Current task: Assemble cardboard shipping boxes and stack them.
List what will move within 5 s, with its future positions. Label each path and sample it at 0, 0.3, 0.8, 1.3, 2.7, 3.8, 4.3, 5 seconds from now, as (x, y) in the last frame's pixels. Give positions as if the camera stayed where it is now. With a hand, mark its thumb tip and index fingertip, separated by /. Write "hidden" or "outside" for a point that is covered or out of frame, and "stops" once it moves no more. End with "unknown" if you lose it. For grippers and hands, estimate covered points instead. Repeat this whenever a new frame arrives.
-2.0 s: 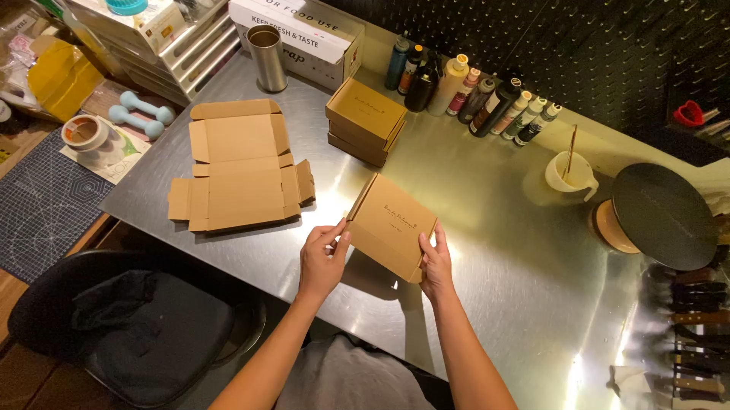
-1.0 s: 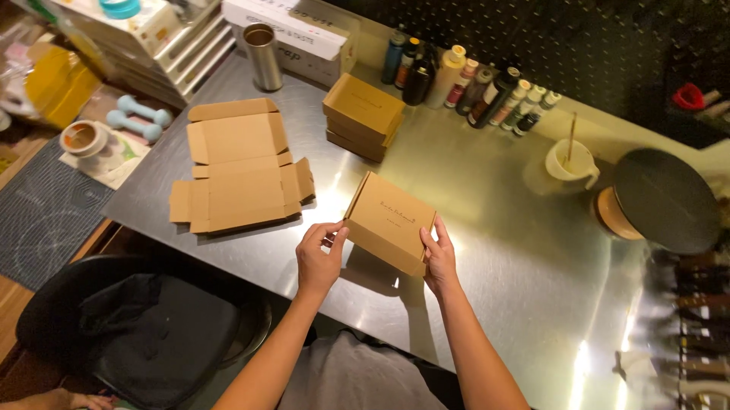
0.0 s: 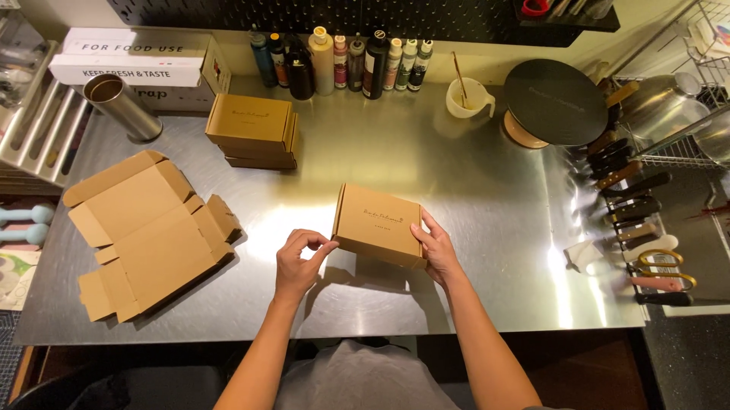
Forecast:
brown cardboard mailer box: (379, 224) (379, 222) (382, 243) (379, 223) (385, 246) (350, 233) (366, 234) (371, 233)
left hand: (335, 243)/(328, 245) (336, 247)/(325, 240) (362, 281)/(343, 206) (372, 269)/(329, 207) (383, 253)/(360, 221) (331, 224)/(351, 235) (354, 226)/(353, 232) (363, 226)/(361, 232)
right hand: (413, 225)/(415, 206) (414, 222)/(417, 201) (419, 227)/(418, 208) (443, 219)/(429, 222) (428, 219)/(426, 228) (388, 264)/(386, 246) (389, 237)/(405, 197) (405, 232)/(407, 201)

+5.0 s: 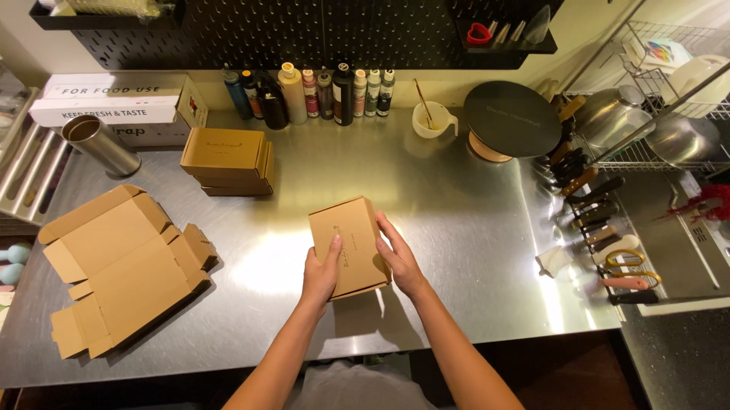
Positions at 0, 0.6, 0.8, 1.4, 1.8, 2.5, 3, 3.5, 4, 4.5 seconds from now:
brown cardboard mailer box: (349, 246) (326, 270) (302, 292) (228, 129) (215, 127) stops
brown cardboard mailer box: (125, 270) (125, 270) (125, 270) (125, 270) (126, 253) (111, 253) (98, 256) (192, 220) (342, 240) (362, 240)
left hand: (338, 237)/(339, 245) (320, 257)/(321, 255) (285, 272)/(289, 272) (74, 322)/(67, 326) (97, 322)/(72, 324) (100, 311)/(76, 311) (64, 322)/(60, 329) (168, 291)/(148, 281) (308, 280)/(302, 274) (272, 265)/(313, 244)
right hand: (377, 240)/(380, 212) (365, 239)/(369, 230) (334, 260)/(335, 257) (264, 136)/(273, 139) (260, 157)/(278, 160) (185, 262)/(205, 225) (193, 235)/(200, 237) (298, 202)/(299, 200) (395, 251)/(399, 245) (431, 236)/(429, 229)

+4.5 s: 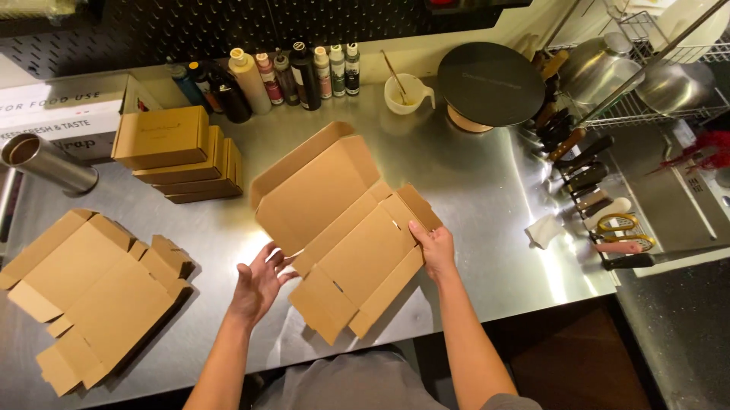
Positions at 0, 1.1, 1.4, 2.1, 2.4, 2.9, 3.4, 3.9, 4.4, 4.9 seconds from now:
brown cardboard mailer box: (342, 231) (329, 302) (326, 300) (319, 301) (318, 302) (315, 281) (307, 282) (304, 277) (323, 222) (314, 229)
left hand: (237, 270)/(286, 241) (288, 236)/(317, 251) (272, 236)/(299, 253) (265, 229)/(288, 253) (266, 228)/(288, 251) (263, 201)/(291, 223) (273, 190)/(295, 216) (277, 194)/(294, 206) (282, 260)/(284, 244) (276, 251)/(269, 228)
right hand: (414, 222)/(412, 214) (353, 243)/(352, 241) (356, 239)/(349, 244) (336, 259)/(336, 248) (331, 267)/(332, 251) (339, 222)/(329, 224) (332, 234)/(323, 227) (327, 236)/(320, 223) (366, 208)/(365, 198) (355, 218)/(358, 223)

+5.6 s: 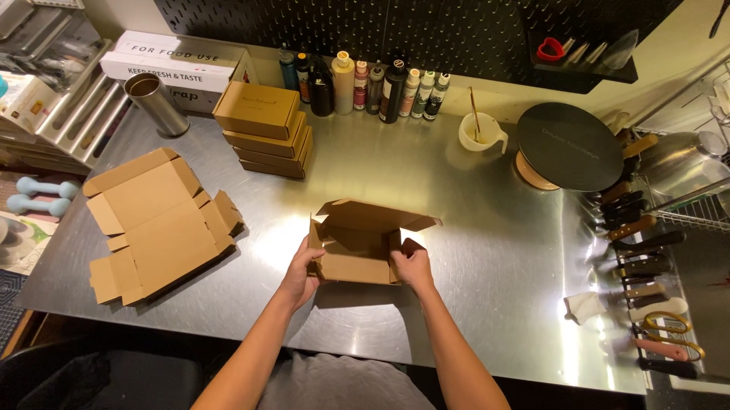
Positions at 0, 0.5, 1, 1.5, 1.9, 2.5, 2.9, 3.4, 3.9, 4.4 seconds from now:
brown cardboard mailer box: (360, 244) (361, 247) (360, 241) (364, 234) (342, 242) (325, 238) (321, 231) (311, 236) (277, 209) (275, 204)
left hand: (320, 249)/(326, 229) (320, 246)/(326, 227) (307, 241)/(325, 240) (297, 248)/(277, 226) (299, 277)/(289, 232) (288, 280)/(264, 230) (284, 273)/(280, 233) (267, 229)/(276, 221) (251, 229)/(263, 226) (250, 224)/(258, 216)
right hand: (393, 251)/(400, 259) (389, 254)/(395, 251) (393, 236)/(396, 228) (397, 231)/(395, 230) (376, 230)/(374, 228) (356, 225)/(358, 234) (347, 219)/(350, 227) (346, 216)/(337, 220) (296, 253)/(325, 214) (278, 250)/(325, 199)

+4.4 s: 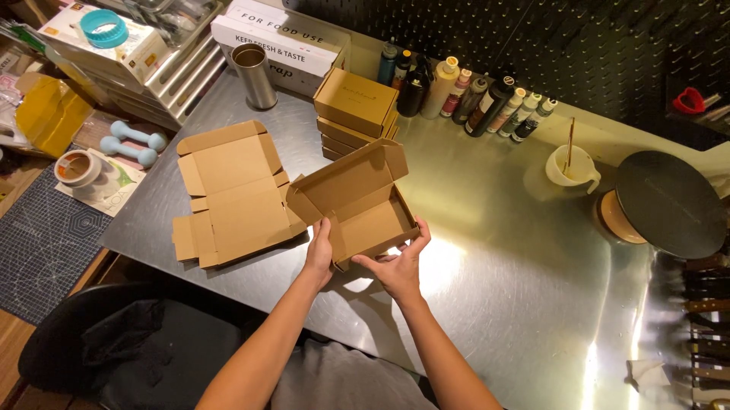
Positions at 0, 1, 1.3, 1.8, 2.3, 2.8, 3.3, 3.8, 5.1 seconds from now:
brown cardboard mailer box: (355, 206) (351, 206) (347, 208) (351, 210) (358, 221) (364, 222) (372, 222) (368, 220) (365, 248)
left hand: (324, 219)/(330, 210) (346, 239)/(338, 214) (345, 248)/(348, 243) (345, 244)/(350, 243) (333, 250)/(324, 218) (335, 227)/(330, 222) (321, 216)/(331, 200) (326, 221)/(328, 208) (324, 224)/(333, 225)
right hand: (355, 256)/(411, 215) (357, 260)/(413, 212) (355, 264)/(408, 214) (364, 257)/(411, 220) (439, 216)/(434, 202) (427, 219)/(412, 215) (420, 219)/(412, 228) (411, 222)/(406, 208) (408, 228)/(401, 228)

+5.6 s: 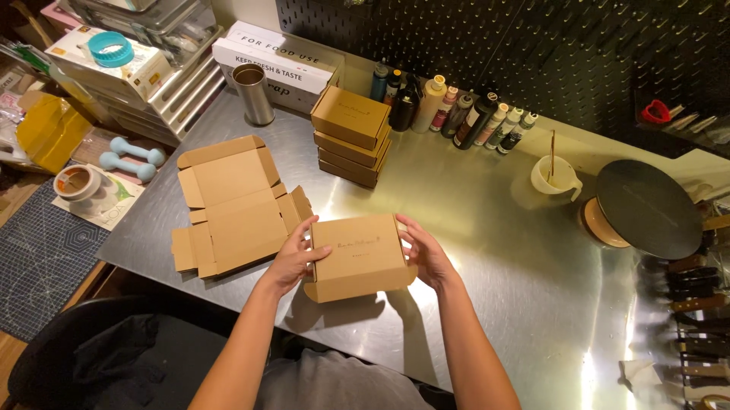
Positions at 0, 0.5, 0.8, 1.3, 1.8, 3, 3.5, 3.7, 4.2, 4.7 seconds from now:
brown cardboard mailer box: (359, 256) (358, 235) (352, 251) (343, 259) (334, 269) (388, 213) (367, 230) (363, 249) (357, 250) (351, 233)
left hand: (329, 248)/(316, 219) (338, 257)/(319, 226) (348, 254)/(334, 224) (341, 244)/(325, 225) (339, 246)/(337, 233) (352, 236)/(338, 225) (343, 244)/(322, 207) (340, 250)/(326, 227) (326, 238)/(324, 247) (324, 238)/(317, 243)
right hand: (408, 229)/(398, 214) (384, 237)/(394, 211) (373, 238)/(380, 213) (370, 244)/(381, 223) (372, 243)/(375, 230) (426, 220)/(422, 204) (410, 221)/(412, 206) (394, 238)/(389, 234) (391, 240)/(389, 242) (386, 239)/(389, 238)

